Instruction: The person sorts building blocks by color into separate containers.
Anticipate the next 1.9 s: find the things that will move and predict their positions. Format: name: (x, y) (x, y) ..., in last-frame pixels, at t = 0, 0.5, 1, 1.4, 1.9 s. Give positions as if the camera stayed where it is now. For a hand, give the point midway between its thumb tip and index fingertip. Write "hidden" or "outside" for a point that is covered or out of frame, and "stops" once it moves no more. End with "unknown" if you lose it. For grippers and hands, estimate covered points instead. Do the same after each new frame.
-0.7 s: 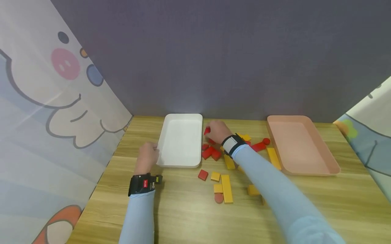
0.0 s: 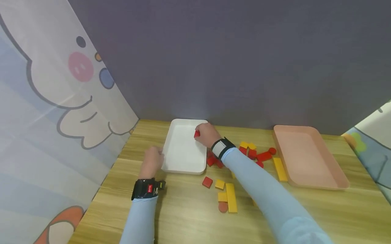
flat red square block: (197, 134) (181, 143) (179, 146) stops
right hand: (194, 135) (180, 145) (177, 146) (182, 138) (228, 130)

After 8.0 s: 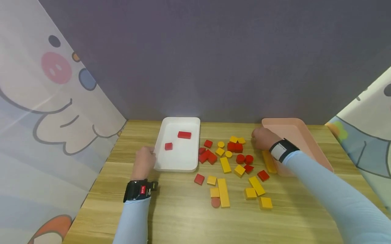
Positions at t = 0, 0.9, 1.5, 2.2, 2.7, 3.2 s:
flat red disc block: hidden hidden (222, 126) (185, 142) (182, 143) (181, 146)
right hand: (258, 144) (259, 144) (223, 132) (182, 144) (179, 144) (177, 145)

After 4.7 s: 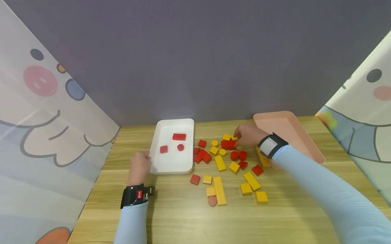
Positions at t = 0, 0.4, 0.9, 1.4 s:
red cube block: (232, 145) (232, 144) (231, 144) (229, 136)

